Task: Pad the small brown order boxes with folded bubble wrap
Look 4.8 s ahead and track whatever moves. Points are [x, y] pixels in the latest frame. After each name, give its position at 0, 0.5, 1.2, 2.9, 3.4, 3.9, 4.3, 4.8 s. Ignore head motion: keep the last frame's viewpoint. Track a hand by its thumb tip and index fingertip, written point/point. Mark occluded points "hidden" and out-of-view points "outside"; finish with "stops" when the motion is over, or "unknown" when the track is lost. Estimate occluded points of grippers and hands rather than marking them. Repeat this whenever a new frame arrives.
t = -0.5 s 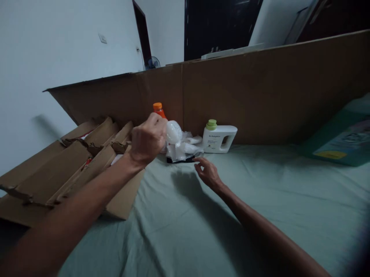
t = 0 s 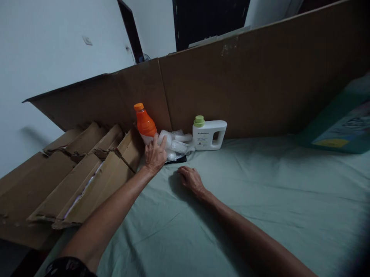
small brown box with white and purple packs: [95, 192] [95, 192] [101, 188] [189, 198] [191, 199] [180, 199] [175, 200] [176, 189]
clear bubble wrap strip: hidden hidden hidden hidden [175, 150] [244, 154] [274, 202] [308, 218]
curled bubble wrap strip: [166, 141] [168, 140] [158, 142] stops
left hand: [162, 149]/[164, 137] [161, 141]/[161, 141] [90, 193]/[92, 185] [160, 221]/[153, 200] [159, 221]/[156, 207] [158, 221]/[153, 203] [156, 220]/[151, 199] [161, 203]/[156, 186]

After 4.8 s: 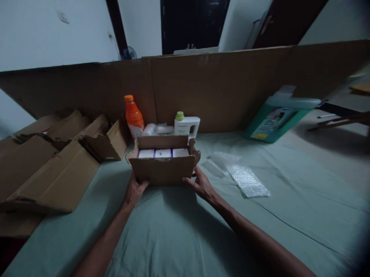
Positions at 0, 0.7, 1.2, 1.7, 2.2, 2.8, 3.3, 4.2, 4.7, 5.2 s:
clear bubble wrap strip: [240, 174] [234, 179] [181, 225] [158, 237] [170, 219] [170, 219] [163, 220] [175, 224] [172, 218] [174, 216]
left hand: [149, 178]/[145, 167] [146, 223]/[142, 204] [168, 237]/[153, 205] [119, 223]/[121, 228] [133, 194]/[125, 179] [142, 187]/[138, 172] [119, 232]/[126, 221] [157, 216]/[159, 210] [153, 218]/[149, 198] [162, 219]/[165, 212]
right hand: [183, 178]/[184, 164] [232, 166]/[222, 165] [163, 212]/[168, 216] [197, 219]/[197, 220] [194, 186]/[194, 175] [192, 176]/[193, 166] [205, 225]/[198, 212] [200, 211]/[204, 187] [190, 221]/[185, 215] [187, 212]/[184, 210]

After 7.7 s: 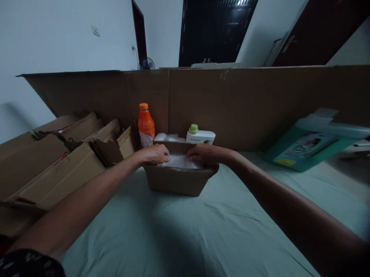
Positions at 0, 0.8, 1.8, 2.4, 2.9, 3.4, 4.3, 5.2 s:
small brown box with white and purple packs: [179, 173] [178, 176] [226, 224] [295, 219] [341, 210] outside hidden hidden
left hand: [167, 158]/[167, 162] [161, 178]/[156, 165] [184, 217]/[178, 188] [230, 211]/[222, 189] [213, 242]/[216, 225] [214, 245]/[216, 232] [132, 206]/[141, 195] [108, 150]/[113, 153]
right hand: [193, 155]/[190, 157] [195, 186]/[205, 161] [255, 270]/[280, 219] [330, 256]/outside unknown

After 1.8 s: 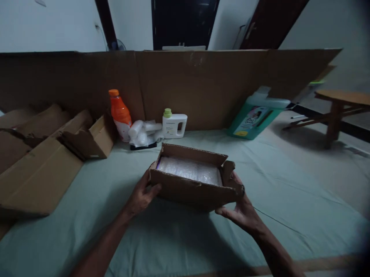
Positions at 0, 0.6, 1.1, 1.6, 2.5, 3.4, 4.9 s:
small brown box with white and purple packs: [193, 181] [238, 168] [263, 154] [286, 142] stops
small brown box with red packets: [90, 136] [90, 136] [90, 136] [90, 136] [90, 136] [94, 140] [167, 164]
left hand: [160, 182]/[155, 163] [196, 172]/[191, 158] [187, 199]/[190, 187] [189, 201]/[190, 192] [113, 183]/[120, 173] [81, 139]/[87, 142] [139, 184]/[132, 170]
right hand: [211, 205]/[227, 168] [255, 184]/[285, 163] unknown

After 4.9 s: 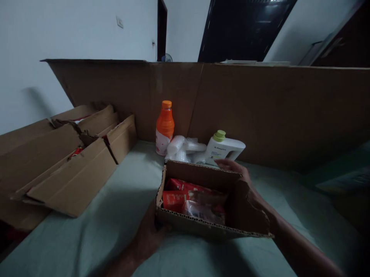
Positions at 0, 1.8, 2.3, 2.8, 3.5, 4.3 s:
small brown box with red packets: [205, 202] [198, 181] [194, 179] [197, 176] [185, 178] [186, 174]
curled bubble wrap strip: [176, 145] [176, 145] [176, 141] [175, 136] [250, 214] [269, 225]
left hand: [170, 223]/[164, 198] [166, 217]/[157, 192] [165, 217]/[160, 192] [163, 214]/[160, 191] [163, 215]/[159, 193] [174, 197]/[168, 175]
right hand: [219, 164]/[217, 163] [186, 135]/[185, 136] [167, 147]/[169, 147] [178, 128]/[185, 128] [297, 261]/outside [217, 211]/[217, 192]

